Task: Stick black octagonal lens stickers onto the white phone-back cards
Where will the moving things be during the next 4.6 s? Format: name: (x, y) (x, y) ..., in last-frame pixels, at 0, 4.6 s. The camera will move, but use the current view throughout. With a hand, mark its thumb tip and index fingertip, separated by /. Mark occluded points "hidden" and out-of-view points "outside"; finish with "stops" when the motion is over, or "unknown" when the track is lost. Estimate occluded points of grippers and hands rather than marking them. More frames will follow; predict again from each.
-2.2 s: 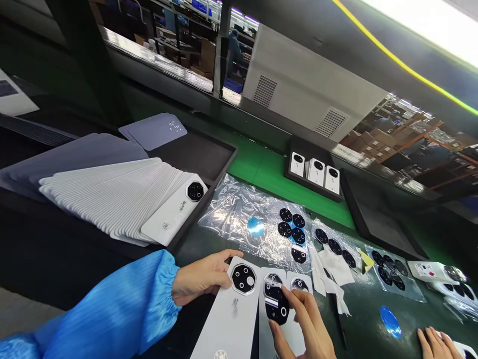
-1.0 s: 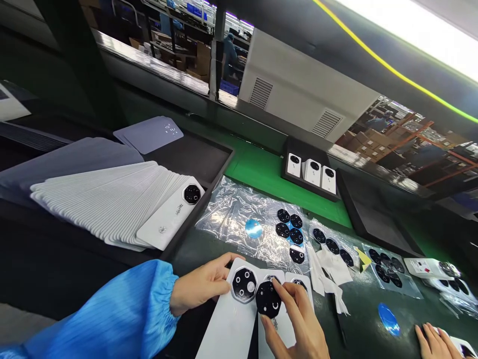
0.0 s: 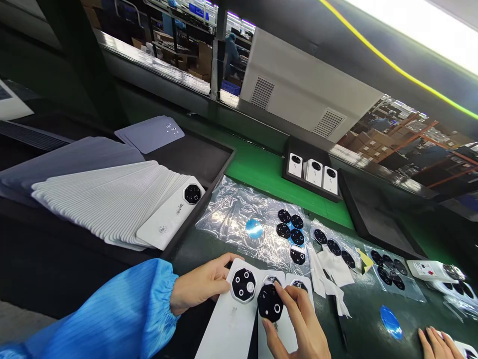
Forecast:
white phone-back card: (233, 316) (235, 306)
black octagonal lens sticker: (270, 302) (303, 297)
left hand: (235, 293)/(247, 266) (245, 287)/(246, 264)
right hand: (272, 314)/(274, 282) (297, 309)/(299, 282)

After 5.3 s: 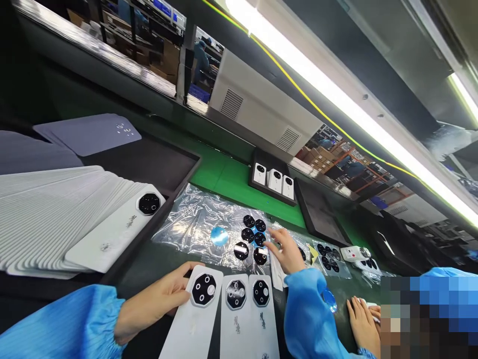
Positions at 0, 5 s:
left hand: (207, 293)/(210, 266) (205, 290)/(201, 280)
right hand: (263, 241)/(262, 230) (226, 295)/(222, 303)

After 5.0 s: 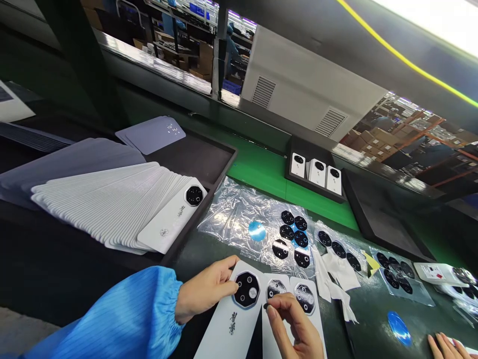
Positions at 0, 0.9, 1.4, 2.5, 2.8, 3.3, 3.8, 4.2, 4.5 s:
left hand: (248, 292)/(243, 279) (248, 291)/(242, 281) (246, 294)/(236, 282) (238, 294)/(240, 283) (239, 292)/(241, 281) (239, 293)/(239, 280) (239, 291)/(238, 277) (241, 287)/(240, 275) (241, 277)/(240, 275)
right hand: (271, 303)/(266, 310) (252, 287)/(238, 285) (248, 281)/(237, 289) (248, 282)/(239, 287) (247, 283)/(239, 287) (260, 272)/(254, 278) (427, 280)/(415, 287) (263, 287)/(261, 280) (269, 286)/(265, 284)

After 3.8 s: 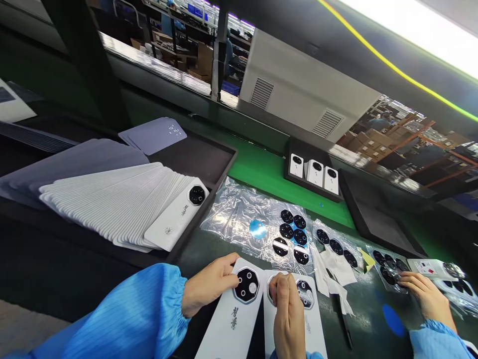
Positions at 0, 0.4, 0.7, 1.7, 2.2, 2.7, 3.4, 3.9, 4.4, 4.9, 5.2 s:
white phone-back card: (234, 318) (236, 314) (239, 310) (242, 302) (244, 303) (235, 307) (236, 302) stops
small black pick tool: hidden hidden hidden hidden (263, 296) (260, 297) (255, 297) (245, 290) hidden hidden hidden
left hand: (243, 285)/(241, 273) (245, 281)/(243, 271) (244, 272)/(243, 271) (246, 269)/(243, 268) (248, 259)/(244, 266) (214, 279)/(223, 283) (220, 283)/(222, 288) (218, 285)/(219, 289) stops
right hand: (418, 272)/(407, 280) (265, 282)/(263, 276) (271, 281)/(267, 280) (269, 272)/(269, 282) (442, 293)/(406, 300) unknown

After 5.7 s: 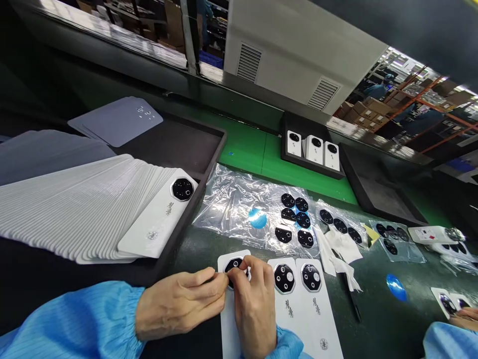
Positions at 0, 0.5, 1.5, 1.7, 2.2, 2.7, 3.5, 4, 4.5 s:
white phone-back card: (235, 304) (237, 305) (236, 307) (237, 308) (236, 309) (236, 310) (241, 313) (241, 316) (246, 318)
small black pick tool: hidden hidden hidden hidden hidden hidden (264, 256) (249, 242) (237, 231)
left hand: (216, 294)/(221, 291) (217, 298)/(221, 294) (217, 297)/(221, 294) (217, 297)/(219, 295) (217, 297)/(222, 294) (218, 296)/(223, 293) (218, 295)/(223, 294) (224, 283)/(239, 289) (228, 285)/(233, 293)
right hand: (240, 272)/(228, 278) (243, 269)/(231, 278) (243, 268)/(232, 277) (243, 268)/(233, 277) (241, 270)/(231, 278) (234, 267)/(227, 284) (275, 255)/(262, 255) (239, 232)/(230, 235) (252, 238)/(241, 206)

